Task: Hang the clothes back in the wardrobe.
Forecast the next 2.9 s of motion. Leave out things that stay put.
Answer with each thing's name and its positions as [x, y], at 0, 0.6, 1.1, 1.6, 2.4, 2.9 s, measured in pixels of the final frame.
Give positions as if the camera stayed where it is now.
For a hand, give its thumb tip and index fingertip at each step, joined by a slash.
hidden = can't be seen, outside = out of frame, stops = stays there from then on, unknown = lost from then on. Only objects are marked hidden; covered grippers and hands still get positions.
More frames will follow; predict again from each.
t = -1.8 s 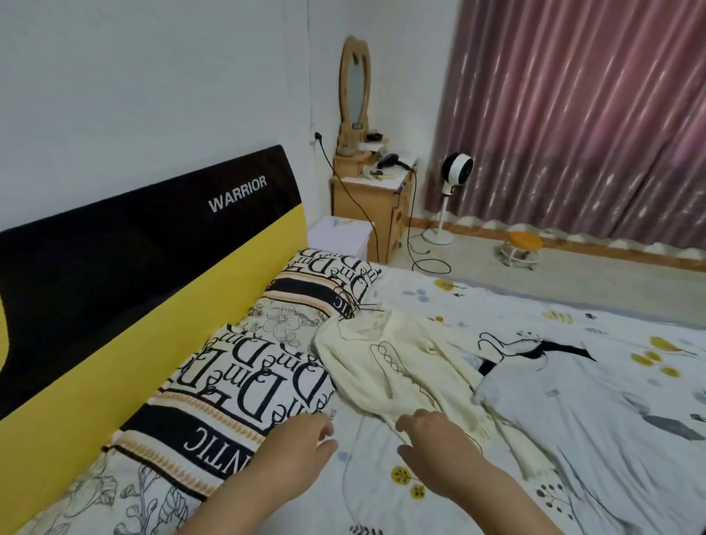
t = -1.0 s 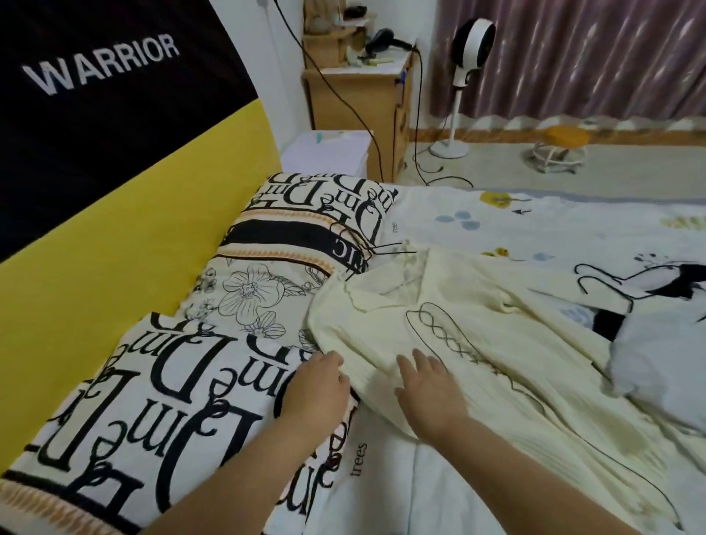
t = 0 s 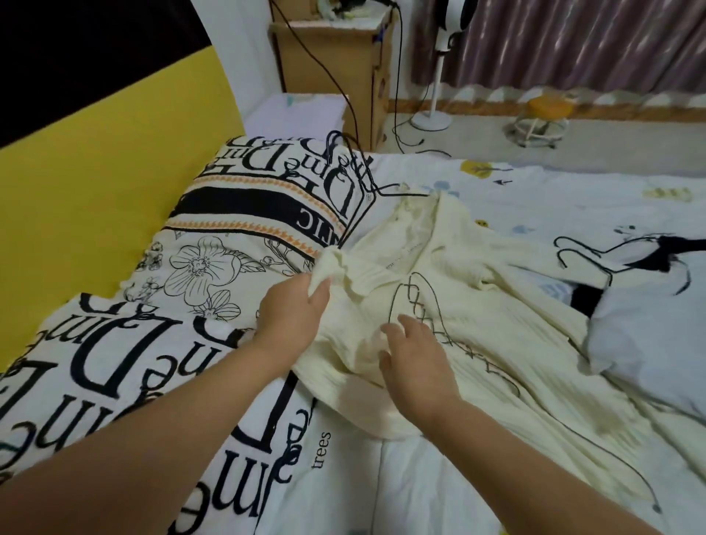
cream knit tops on black hangers: [469, 336] [456, 371] hidden hidden hidden hidden
right hand: [384, 350]/[385, 328] outside unknown

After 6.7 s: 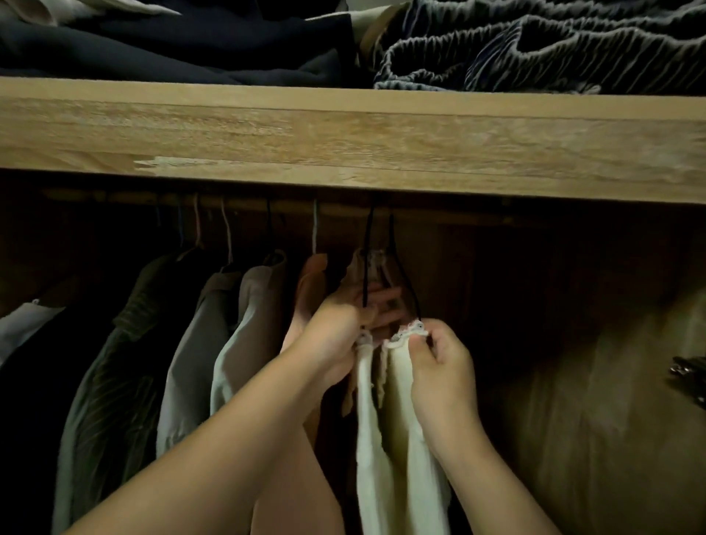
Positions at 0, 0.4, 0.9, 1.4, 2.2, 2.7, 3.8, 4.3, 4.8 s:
cream knit tops on black hangers: [397, 441] [390, 424] [365, 454] [376, 515] [376, 515] [376, 515] hidden hidden hidden
left hand: [376, 308]/[390, 285] [346, 288]/[366, 273] [367, 343]/[367, 316] [322, 484]/[333, 441] outside unknown
right hand: [406, 327]/[392, 323] [409, 312]/[401, 316] [364, 332]/[353, 326] [352, 465]/[351, 442] outside unknown

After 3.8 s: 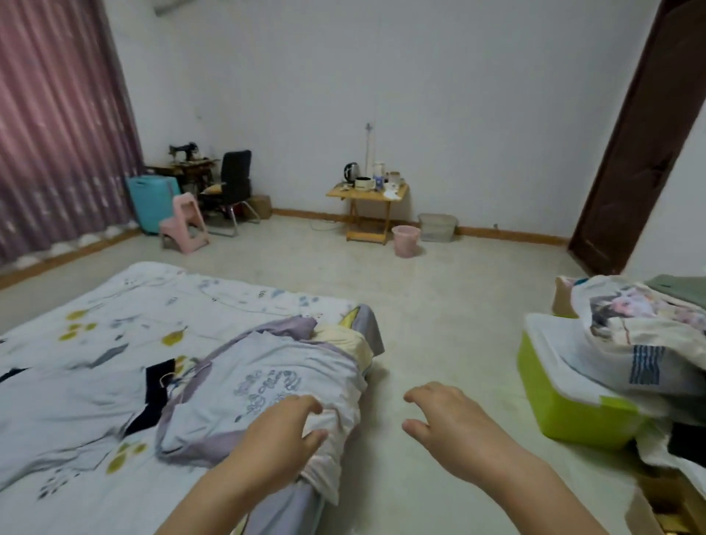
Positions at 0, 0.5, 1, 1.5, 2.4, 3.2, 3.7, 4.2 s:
white, purple and yellow shirts on hangers: [270, 386] [270, 386] [270, 386] [270, 386] [249, 393] [256, 348] [293, 325] [350, 314]
left hand: [331, 415]/[330, 392] [237, 378]/[232, 372] [170, 366]/[165, 365] [166, 374]/[163, 376] [185, 401]/[170, 409] [198, 339]/[188, 341] [231, 296]/[223, 301] [297, 250]/[286, 254]
right hand: [398, 410]/[399, 389] [294, 345]/[292, 336] [224, 331]/[223, 325] [222, 346]/[219, 337] [216, 364]/[208, 353] [238, 299]/[245, 291] [294, 261]/[299, 254] [379, 241]/[388, 236]

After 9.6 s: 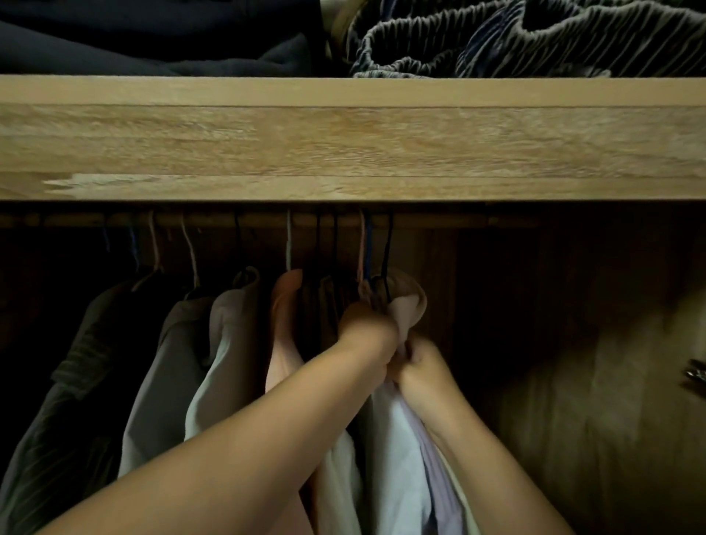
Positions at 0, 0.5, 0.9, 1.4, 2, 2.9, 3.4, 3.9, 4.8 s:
white, purple and yellow shirts on hangers: hidden hidden [397, 490] outside outside outside hidden hidden hidden

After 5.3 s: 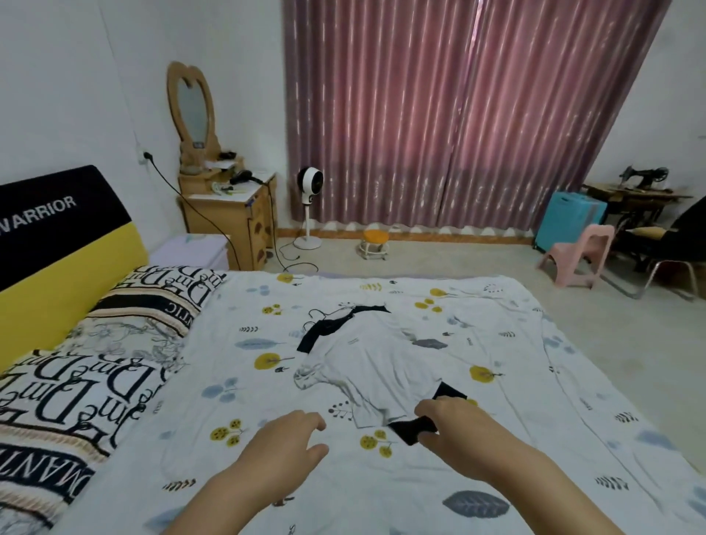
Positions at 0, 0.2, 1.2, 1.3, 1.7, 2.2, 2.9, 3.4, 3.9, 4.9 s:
white and black T-shirts on hangers: [373, 364] [373, 364] [373, 364] [373, 364] [373, 364] [379, 362] [373, 361] [349, 342] [326, 326] outside
left hand: [331, 432]/[330, 412] [330, 411]/[330, 398] [312, 377]/[311, 369] [311, 382]/[311, 374] [311, 350]/[305, 345] [326, 342]/[312, 341] [328, 346]/[325, 351] [321, 309]/[321, 314] [280, 277]/[248, 289] unknown
right hand: [417, 427]/[424, 427] [405, 393]/[407, 390] [356, 372]/[364, 360] [358, 372]/[362, 359] [358, 381]/[362, 382] [357, 385]/[361, 376] [358, 388]/[359, 390] [398, 293]/[403, 274] [402, 243]/[402, 257] [215, 215]/[216, 226]

